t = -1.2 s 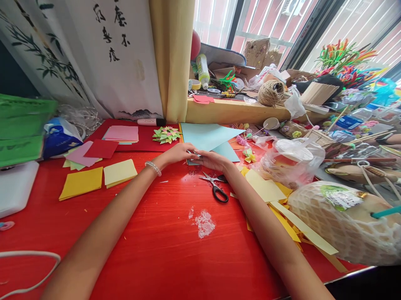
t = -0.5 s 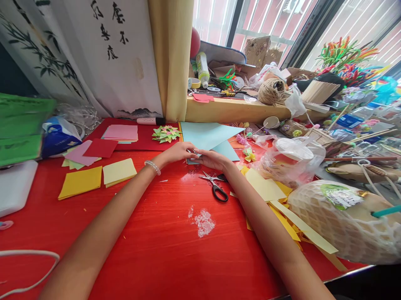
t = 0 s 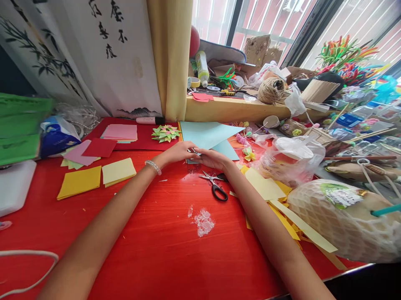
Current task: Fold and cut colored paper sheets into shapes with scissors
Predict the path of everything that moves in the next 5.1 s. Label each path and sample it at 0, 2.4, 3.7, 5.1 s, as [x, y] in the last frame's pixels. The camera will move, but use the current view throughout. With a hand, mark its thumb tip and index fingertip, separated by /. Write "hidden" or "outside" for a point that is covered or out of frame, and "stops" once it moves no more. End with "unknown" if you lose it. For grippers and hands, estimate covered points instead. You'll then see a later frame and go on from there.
left hand: [199, 156]/[199, 153] [222, 138]/[222, 135] [220, 141]/[217, 145] [247, 150]/[245, 166]
right hand: [195, 150]/[191, 149] [213, 136]/[206, 130] [225, 129]/[225, 124] [235, 112]/[226, 120]

